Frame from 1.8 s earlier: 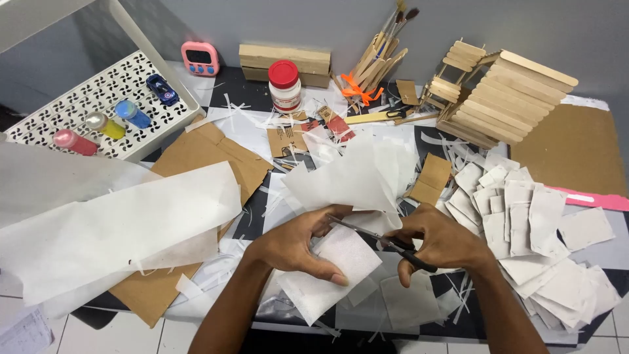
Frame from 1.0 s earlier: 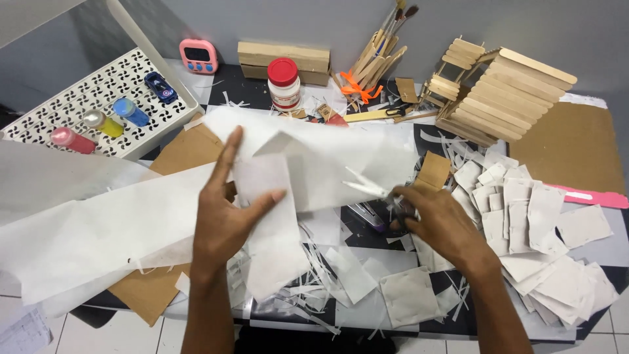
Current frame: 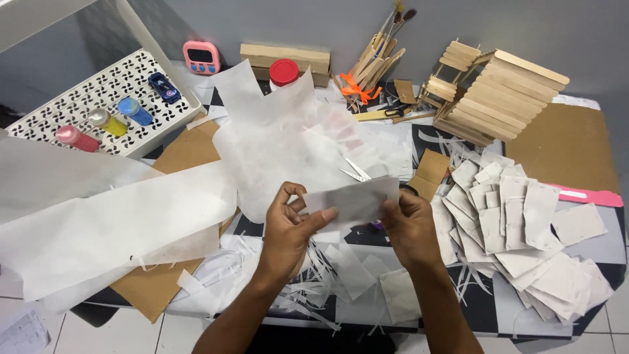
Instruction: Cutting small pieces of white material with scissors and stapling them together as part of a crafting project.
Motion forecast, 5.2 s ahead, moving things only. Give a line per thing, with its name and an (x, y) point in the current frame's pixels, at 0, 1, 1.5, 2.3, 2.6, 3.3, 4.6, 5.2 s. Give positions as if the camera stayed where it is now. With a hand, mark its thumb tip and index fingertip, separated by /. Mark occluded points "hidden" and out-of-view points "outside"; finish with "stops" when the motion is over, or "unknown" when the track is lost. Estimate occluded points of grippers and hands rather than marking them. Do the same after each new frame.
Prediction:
purple stapler: (376, 225) (372, 216) (376, 236) (366, 242) (364, 240) (365, 240) (353, 243) (362, 240)
small folded white pouch: (352, 203) (331, 195) (328, 198) (331, 193) (337, 187) (341, 189) (350, 200) (357, 202)
left hand: (333, 211)/(308, 197) (336, 211)/(333, 186) (334, 219)/(309, 165) (340, 221)/(318, 168) (345, 225)/(329, 170) (344, 229)/(335, 175) (339, 214)/(333, 194) (347, 219)/(344, 201)
right hand: (385, 199)/(371, 197) (368, 225)/(372, 211) (390, 241)/(363, 225) (371, 238)/(356, 236) (365, 237)/(353, 235) (362, 242)/(355, 238) (352, 247)/(347, 233) (361, 239)/(352, 234)

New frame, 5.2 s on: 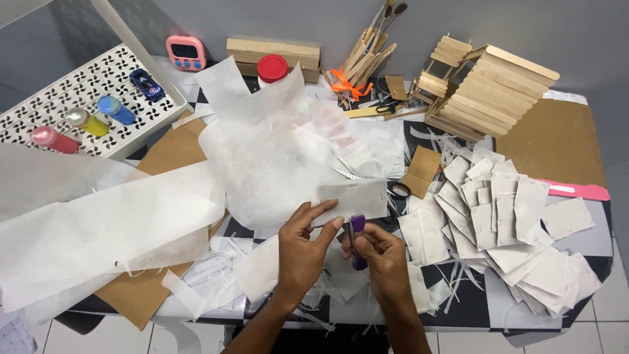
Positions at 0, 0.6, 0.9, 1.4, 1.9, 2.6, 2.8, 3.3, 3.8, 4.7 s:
black-handled scissors: (379, 187) (379, 187) (379, 187) (379, 187) (379, 187) (384, 191) (384, 189) (424, 189) (366, 227) (348, 235)
purple stapler: (357, 241) (354, 222) (356, 217) hidden hidden (370, 226) stops
small folded white pouch: (351, 201) (338, 190) (341, 186) (365, 200) (358, 203) (339, 200) (337, 200) (301, 195) (284, 185) (299, 191)
left hand: (341, 219)/(337, 200) (317, 209)/(314, 191) (329, 216)/(314, 183) (336, 217)/(321, 186) (335, 223)/(329, 201) (332, 231)/(338, 218) (333, 230)/(338, 211) (322, 224)/(321, 201) (321, 213)/(319, 196) (339, 206)/(333, 185)
right hand: (356, 238)/(346, 233) (356, 233)/(360, 214) (358, 227)/(369, 207) (366, 219)/(362, 220) (370, 215)/(369, 227) (384, 216)/(390, 189) (381, 221)/(386, 191) (412, 230)/(439, 188) (342, 260)/(343, 232) (331, 261)/(335, 229)

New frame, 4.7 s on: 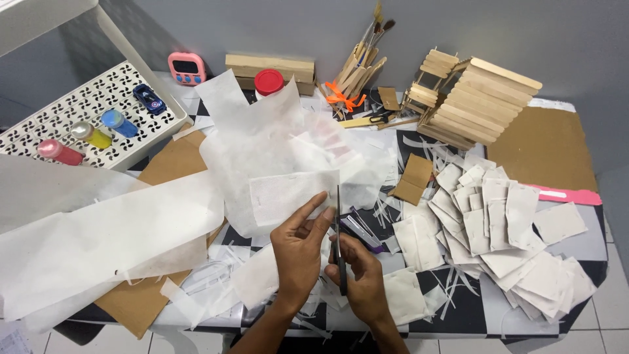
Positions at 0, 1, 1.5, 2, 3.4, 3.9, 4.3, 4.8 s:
black-handled scissors: (339, 239) (343, 227) (383, 210) (407, 197) (340, 244) stops
small folded white pouch: (293, 198) (304, 203) (325, 210) (346, 239) (315, 186) (314, 185) (313, 185) (318, 186)
left hand: (331, 212)/(326, 192) (336, 221)/(334, 201) (346, 231)/(354, 216) (330, 252)/(337, 238) (331, 213)/(318, 193) (329, 211)/(320, 192) (329, 211)/(319, 191) (333, 214)/(322, 194)
right hand: (326, 266)/(329, 235) (329, 254)/(331, 233) (354, 230)/(368, 212) (383, 218)/(391, 202) (329, 274)/(326, 234) (330, 272)/(326, 234) stops

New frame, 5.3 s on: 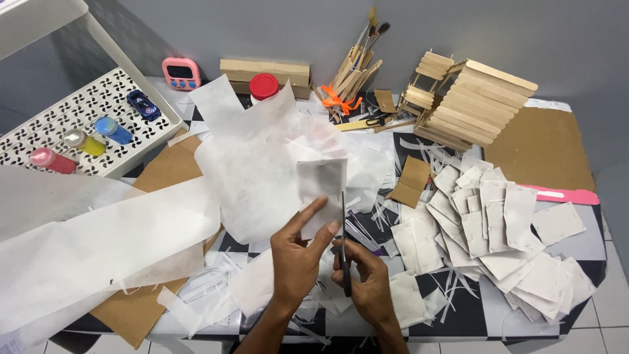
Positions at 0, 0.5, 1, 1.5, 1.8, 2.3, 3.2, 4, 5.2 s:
black-handled scissors: (345, 243) (349, 240) (350, 235) (367, 217) (391, 221) (378, 213) stops
small folded white pouch: (320, 198) (330, 206) (334, 210) (323, 212) (314, 213) (329, 224) (325, 211) (348, 222) (511, 219)
left hand: (335, 224)/(325, 197) (342, 234)/(336, 201) (342, 238)/(340, 207) (336, 241)/(328, 205) (331, 233)/(322, 203) (343, 246)/(338, 215) (323, 203)/(328, 189) (339, 230)/(319, 188) (489, 248)/(493, 216)
right hand: (332, 272)/(333, 240) (332, 267)/(331, 244) (333, 259)/(336, 232) (362, 248)/(367, 220) (388, 239)/(393, 223) (368, 231)/(367, 218) (337, 226)/(334, 216) (370, 232)/(369, 220) (518, 245)/(523, 238)

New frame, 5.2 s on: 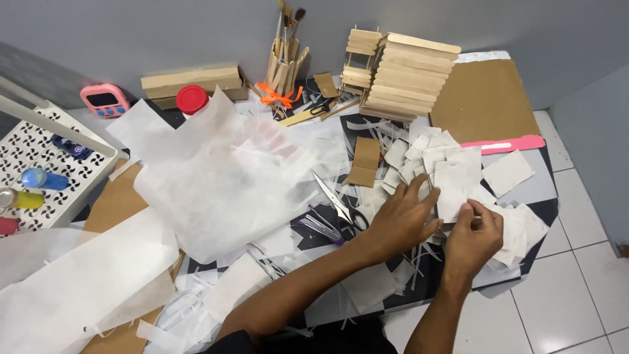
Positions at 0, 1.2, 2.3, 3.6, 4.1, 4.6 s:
large notched white fabric sheet: (209, 179) (209, 179) (299, 155) (291, 161) (268, 160) (268, 177)
small folded brown cardboard piece: (364, 162) (355, 163) (274, 167) (291, 193) (268, 184) (255, 214)
left hand: (437, 222)/(437, 190) outside (272, 194)/(264, 161) (275, 218)/(275, 200) (228, 189)/(240, 179) (255, 231)/(206, 183)
right hand: (468, 209)/(471, 202) (343, 190)/(362, 165) (277, 202)/(283, 187) (296, 195)/(302, 182) (281, 193)/(273, 204) (283, 229)/(280, 236)

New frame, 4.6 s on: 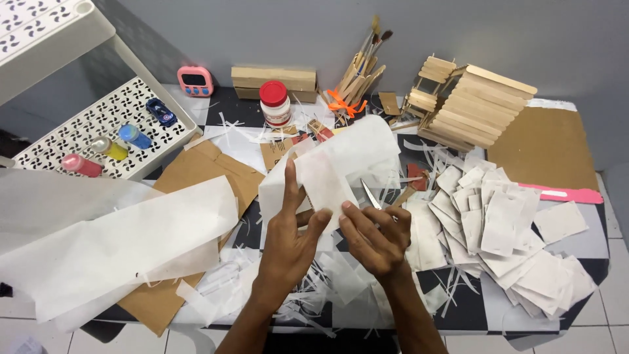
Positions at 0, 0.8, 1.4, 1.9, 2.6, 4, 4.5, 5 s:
large notched white fabric sheet: (334, 169) (293, 132) (320, 155) (309, 169) (315, 168) (308, 175) stops
small folded brown cardboard piece: (316, 200) (274, 176) (332, 233) (329, 231) (331, 225) (329, 217) (326, 214) (320, 212)
left hand: (328, 208)/(287, 160) (251, 161)/(240, 131) (316, 222)/(314, 196) (313, 220)/(324, 202) (295, 216)/(267, 188) (310, 209)/(307, 186) (318, 220)/(299, 192) (317, 214)/(296, 184)
right hand: (347, 215)/(342, 221) (352, 218)/(356, 201) (373, 210)/(365, 219) (335, 233)/(339, 218) (341, 227)/(348, 212) (338, 232)/(345, 210) (341, 231)/(348, 210) (356, 242)/(355, 219)

